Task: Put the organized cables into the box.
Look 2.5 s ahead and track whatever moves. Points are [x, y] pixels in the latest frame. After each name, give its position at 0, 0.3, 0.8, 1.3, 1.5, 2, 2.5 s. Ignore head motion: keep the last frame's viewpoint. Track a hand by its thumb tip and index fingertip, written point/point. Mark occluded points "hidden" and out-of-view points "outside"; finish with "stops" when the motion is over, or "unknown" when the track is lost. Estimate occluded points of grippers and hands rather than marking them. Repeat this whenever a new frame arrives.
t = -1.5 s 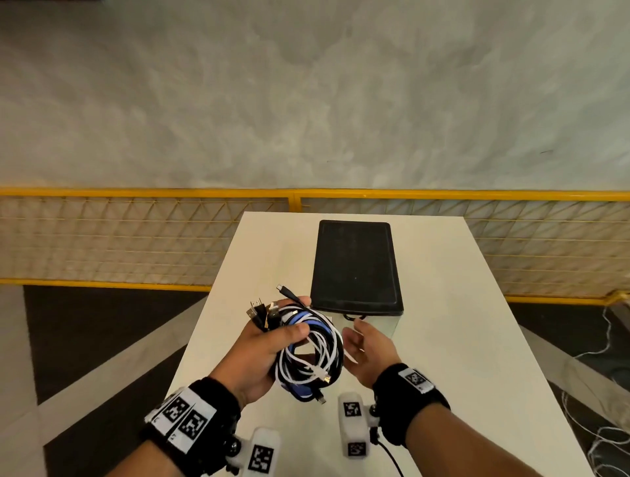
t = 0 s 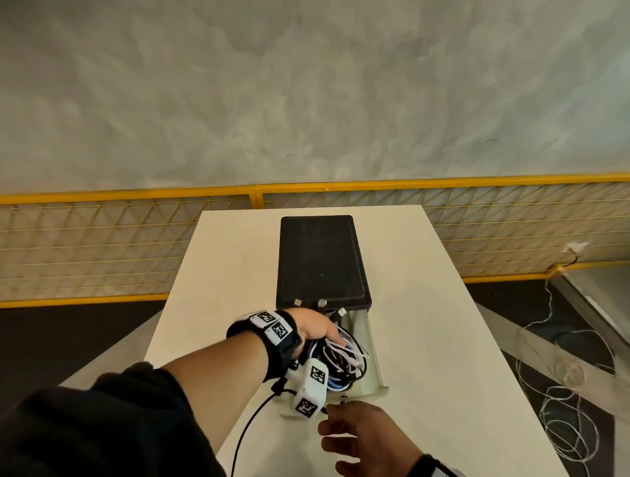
coiled bundle of black, white and blue cables: [335, 359] [337, 363] [343, 375] [340, 379] [338, 377] [324, 376] [330, 314]
translucent box drawer with black handle: [341, 362] [346, 360] [347, 364] [338, 368] [335, 369] [327, 369] [330, 322]
left hand: [344, 348]/[345, 356] [345, 349]/[325, 346] [353, 360]/[331, 362] [348, 347]/[324, 347] [335, 348]/[335, 353] [338, 343]/[308, 294] [333, 344]/[310, 296]
right hand: [324, 411]/[319, 418] [338, 426]/[332, 431] [333, 436]/[328, 438] [332, 439]/[327, 440] [331, 432]/[324, 442] [321, 432]/[316, 442] [322, 331]/[314, 337]

